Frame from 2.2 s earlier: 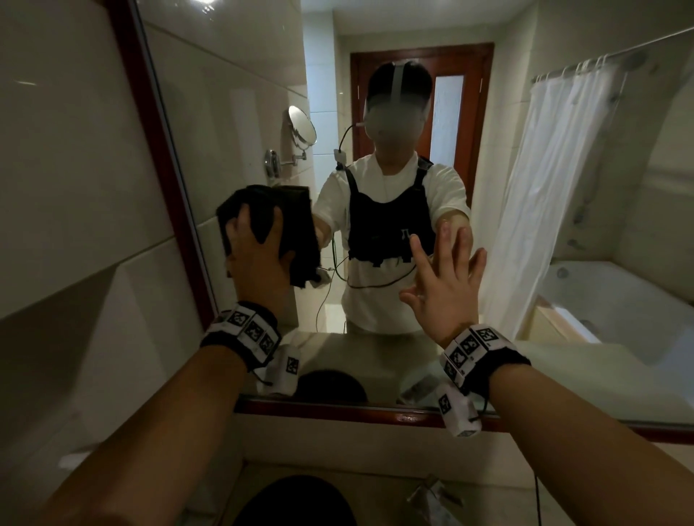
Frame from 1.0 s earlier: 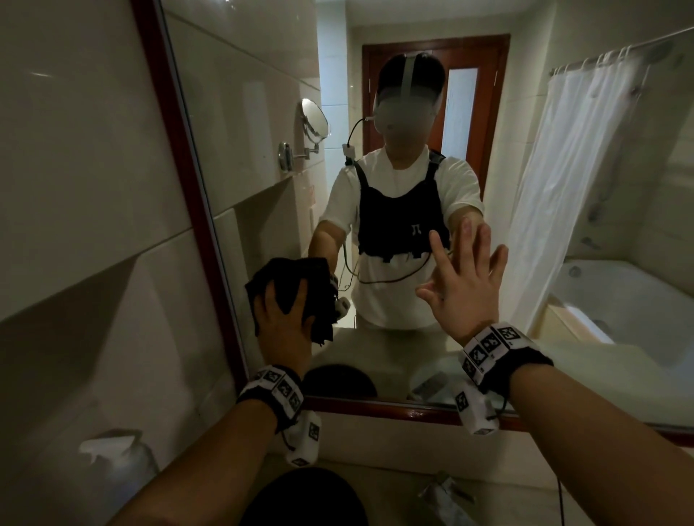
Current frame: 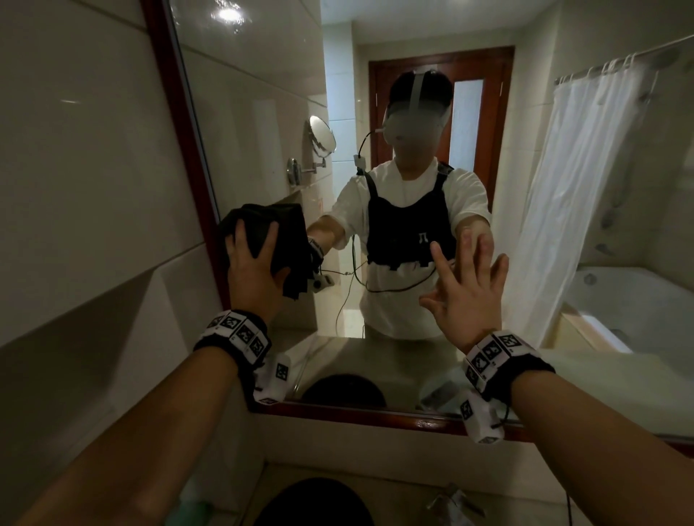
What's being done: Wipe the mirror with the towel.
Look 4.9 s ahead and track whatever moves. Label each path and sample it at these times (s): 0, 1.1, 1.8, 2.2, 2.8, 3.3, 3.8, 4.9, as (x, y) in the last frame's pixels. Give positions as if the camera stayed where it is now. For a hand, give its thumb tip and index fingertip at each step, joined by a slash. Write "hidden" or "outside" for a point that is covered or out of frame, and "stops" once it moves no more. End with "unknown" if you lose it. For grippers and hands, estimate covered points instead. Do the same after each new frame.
black towel: (266, 249) (309, 215) (256, 198) (257, 184) (354, 174) (251, 173) (252, 162) (353, 113)
left hand: (282, 269)/(273, 227) (325, 241)/(319, 190) (275, 221)/(257, 168) (279, 204)/(254, 151) (374, 202)/(378, 140) (272, 197)/(254, 138) (274, 182)/(247, 123) (369, 148)/(380, 75)
right hand: (422, 299)/(440, 244) (427, 295)/(440, 244) (443, 209)/(471, 138) (441, 209)/(469, 139) (442, 208)/(468, 139) (441, 211)/(465, 140) (444, 149)/(476, 54) (446, 147)/(477, 55)

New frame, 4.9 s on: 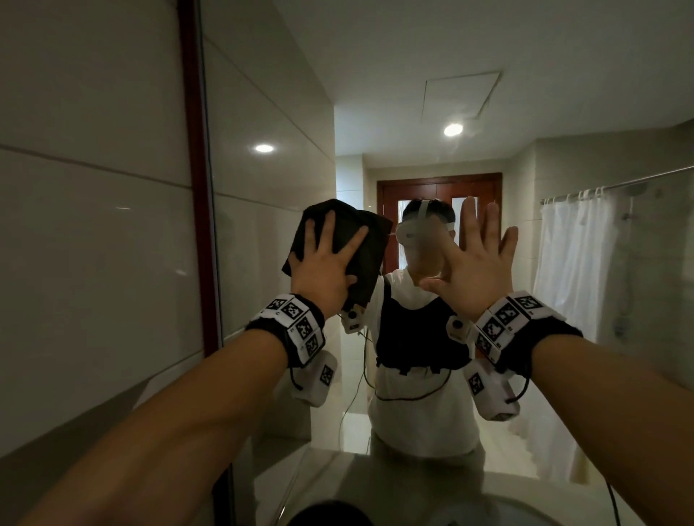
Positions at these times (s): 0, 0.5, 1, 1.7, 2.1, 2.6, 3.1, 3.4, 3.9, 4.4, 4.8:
black towel: (340, 249) (264, 267) (251, 252) (258, 222) (332, 213) (287, 223) (250, 207) (252, 177) (349, 176) (249, 191) (293, 179)
left hand: (354, 276)/(362, 225) (281, 287)/(270, 238) (271, 269)/(256, 221) (278, 239)/(265, 189) (348, 237)/(355, 186) (302, 243)/(297, 193) (269, 225)/(255, 174) (274, 196)/(255, 146) (363, 203)/(370, 148) (265, 213)/(254, 159) (314, 200)/(307, 146)
right hand: (419, 279)/(437, 214) (420, 279)/(438, 216) (403, 245)/(419, 177) (400, 247)/(419, 179) (400, 247)/(420, 178) (404, 245)/(420, 183) (411, 213)/(431, 149) stops

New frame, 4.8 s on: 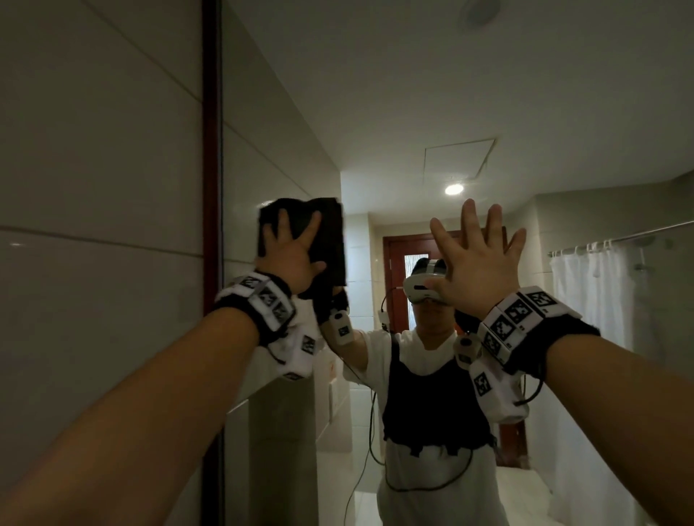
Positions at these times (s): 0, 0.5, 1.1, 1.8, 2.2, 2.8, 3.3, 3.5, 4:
black towel: (303, 245) (340, 290) (293, 312) (245, 280) (217, 288) (218, 284) (217, 236) (219, 255) (219, 324)
left hand: (323, 265)/(316, 214) (360, 315)/(361, 259) (305, 333)/(300, 281) (240, 291)/(242, 258) (216, 300)/(215, 288) (224, 311)/(224, 273) (225, 261)/(224, 228) (230, 283)/(225, 249) (232, 355)/(226, 318)
right hand: (420, 277)/(436, 217) (424, 277)/(437, 225) (416, 312)/(420, 262) (324, 328)/(327, 273) (322, 330)/(329, 274) (325, 332)/(330, 272) (323, 330)/(330, 272) (322, 330)/(329, 272) (329, 353)/(325, 295)

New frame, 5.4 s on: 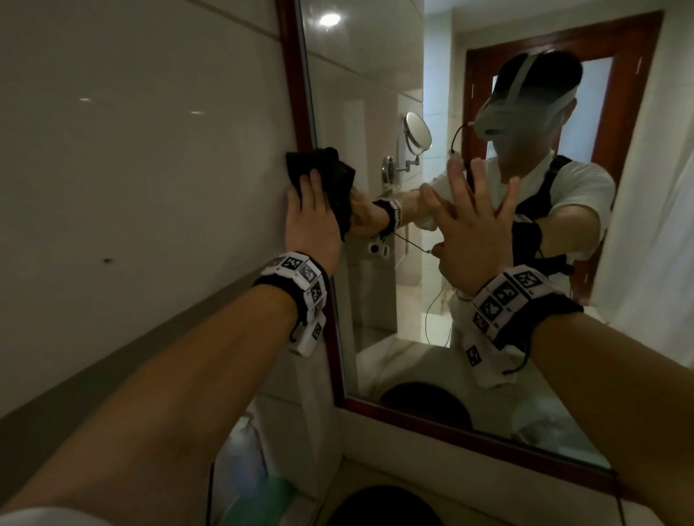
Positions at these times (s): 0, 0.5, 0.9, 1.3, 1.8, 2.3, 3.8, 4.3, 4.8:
black towel: (319, 188) (336, 317) (337, 332) (327, 258) (333, 305) (331, 285) (375, 409) (382, 407) (377, 417)
left hand: (338, 229)/(326, 182) (347, 348)/(339, 314) (342, 371)/(337, 330) (344, 299)/(332, 254) (343, 341)/(336, 303) (344, 325)/(334, 283) (384, 448)/(371, 405) (391, 441)/(382, 403) (369, 431)/(376, 412)
right hand: (435, 252)/(428, 186) (440, 320)/(413, 273) (443, 361)/(418, 314) (445, 361)/(419, 313) (441, 363)/(417, 314) (434, 364)/(416, 316) (423, 382)/(404, 336) (425, 445)/(402, 402) (400, 435)/(386, 410)

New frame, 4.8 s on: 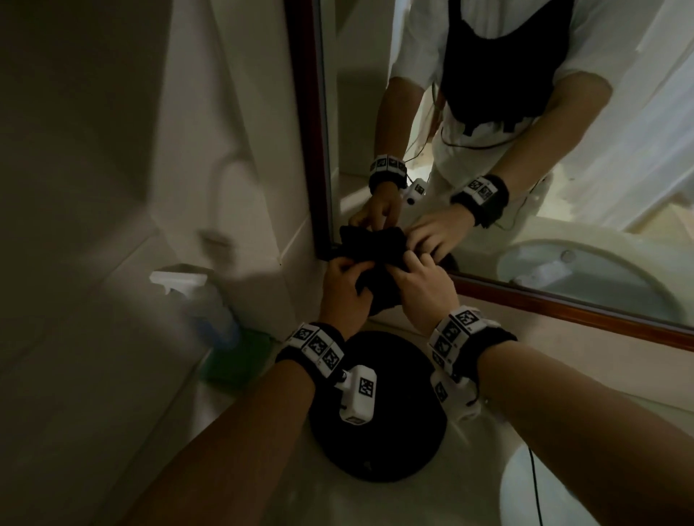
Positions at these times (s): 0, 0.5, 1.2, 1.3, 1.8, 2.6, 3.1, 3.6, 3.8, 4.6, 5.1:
black towel: (376, 271) (400, 266) (408, 266) (431, 273) (482, 286) (489, 289) (516, 297) (480, 287) (538, 300) (573, 308) (670, 330)
left hand: (366, 286)/(374, 265) (381, 285)/(394, 258) (354, 278)/(364, 257) (355, 276)/(364, 262) (354, 261)/(351, 263) (355, 266)/(351, 268) (355, 266)/(352, 264) (355, 267)/(352, 267) (378, 268)/(370, 275) (465, 294)/(465, 297) (465, 296)/(463, 297)
right hand: (404, 289)/(387, 263) (405, 287)/(400, 284) (422, 282)/(409, 274) (442, 282)/(432, 280) (486, 303)/(490, 306) (493, 296)/(488, 295) (497, 309)/(510, 299) (477, 292)/(482, 292) (535, 303)/(537, 302) (570, 310)/(575, 319) (663, 331)/(666, 340)

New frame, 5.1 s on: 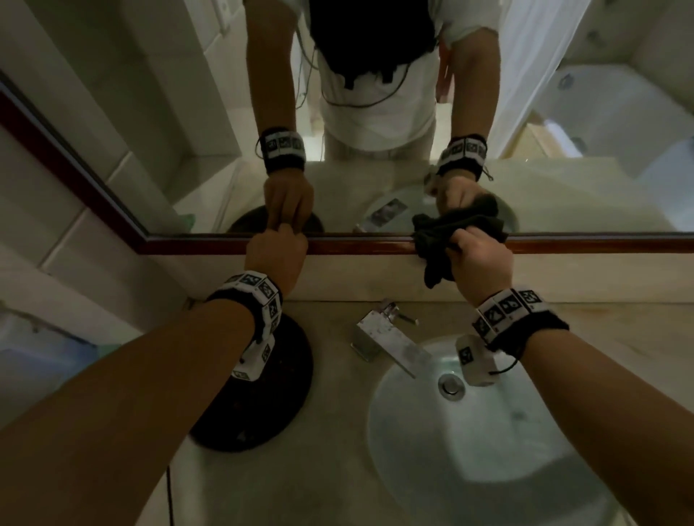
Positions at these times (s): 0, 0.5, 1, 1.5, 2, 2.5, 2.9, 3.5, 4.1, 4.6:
black towel: (453, 242) (365, 242) (468, 241) (534, 239) (452, 240) (514, 241) (450, 238) (535, 241) (627, 233) (598, 239)
left hand: (285, 257)/(283, 258) (284, 261)/(285, 260) (343, 264)/(345, 257) (382, 254)/(380, 248) (373, 261)/(379, 253) (374, 265)/(381, 261) (390, 243)/(388, 240) (468, 252)/(466, 248) (463, 253)/(462, 252) (461, 262)/(473, 263)
right hand: (448, 244)/(454, 251) (365, 250)/(367, 250) (469, 246)/(462, 238) (534, 245)/(532, 246) (454, 248)/(454, 252) (509, 249)/(512, 246) (441, 254)/(443, 241) (535, 252)/(531, 245) (618, 251)/(619, 235) (588, 255)/(587, 242)

